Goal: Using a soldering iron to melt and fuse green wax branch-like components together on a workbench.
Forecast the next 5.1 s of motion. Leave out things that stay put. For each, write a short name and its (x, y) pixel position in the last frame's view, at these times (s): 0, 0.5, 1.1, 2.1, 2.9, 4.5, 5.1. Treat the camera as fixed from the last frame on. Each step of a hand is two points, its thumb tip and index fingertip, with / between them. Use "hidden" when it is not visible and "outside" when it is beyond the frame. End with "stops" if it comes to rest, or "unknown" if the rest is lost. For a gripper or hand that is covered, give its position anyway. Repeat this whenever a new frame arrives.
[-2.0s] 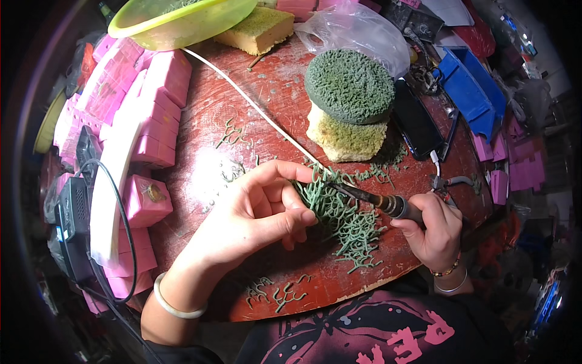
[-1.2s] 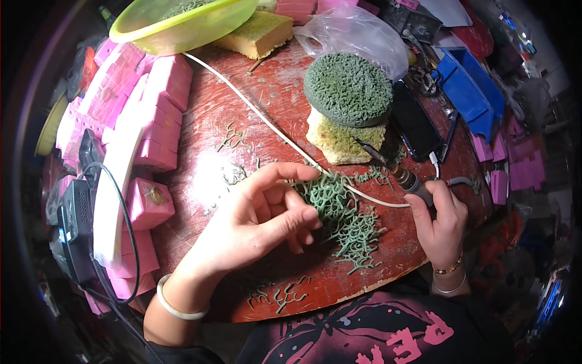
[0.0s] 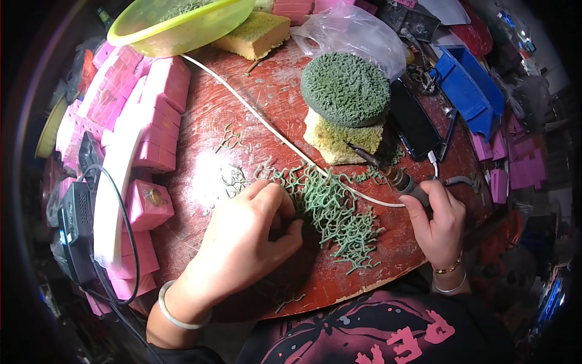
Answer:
soldering iron: (397, 178) (397, 178) hidden (398, 175) (400, 197) (388, 207) (386, 208)
green wax branch: (286, 182) (308, 189) (313, 189) (312, 185) (314, 187) stops
left hand: (293, 227)/(282, 217) (290, 223)/(280, 212) (296, 212)/(283, 207) (294, 206)/(281, 198) (298, 210)/(285, 202) (307, 221)/(286, 204) (309, 221)/(288, 205)

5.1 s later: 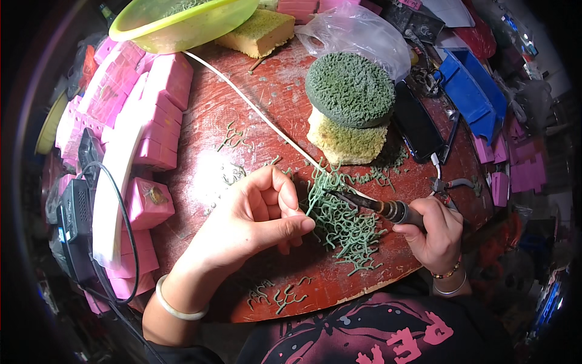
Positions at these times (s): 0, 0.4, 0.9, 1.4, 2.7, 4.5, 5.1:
soldering iron: (387, 209) (416, 200) (396, 205) (391, 210) (414, 198) (390, 210) (412, 178)
green wax branch: (319, 188) (320, 189) (320, 191) (320, 191) (320, 191) (320, 191) (275, 181)
left hand: (311, 222)/(290, 205) (312, 222)/(289, 206) (312, 225)/(290, 206) (308, 225)/(289, 208) (307, 225)/(289, 209) (306, 224)/(290, 209) (250, 162)/(228, 170)
right hand: (388, 227)/(412, 208) (401, 216)/(422, 202) (396, 221)/(418, 204) (391, 227)/(413, 210) (399, 217)/(421, 205) (390, 227)/(412, 209) (411, 199)/(429, 194)

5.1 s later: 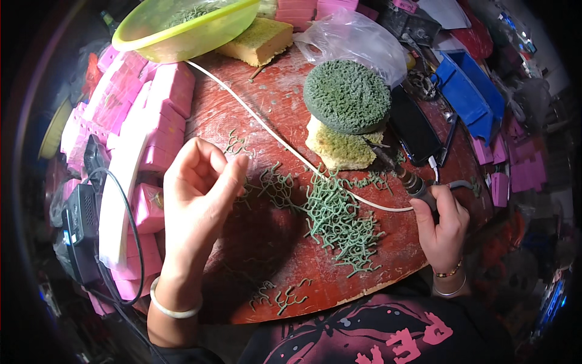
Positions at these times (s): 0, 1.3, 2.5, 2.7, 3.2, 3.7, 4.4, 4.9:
soldering iron: (410, 181) (403, 183) (390, 214) stops
green wax branch: (276, 187) (317, 191) (322, 198) stops
left hand: (251, 168)/(230, 176) (300, 218)/(304, 183) (307, 221)/(308, 188) stops
right hand: (409, 202)/(427, 196) (405, 204)/(423, 196) (389, 230)/(411, 212) stops

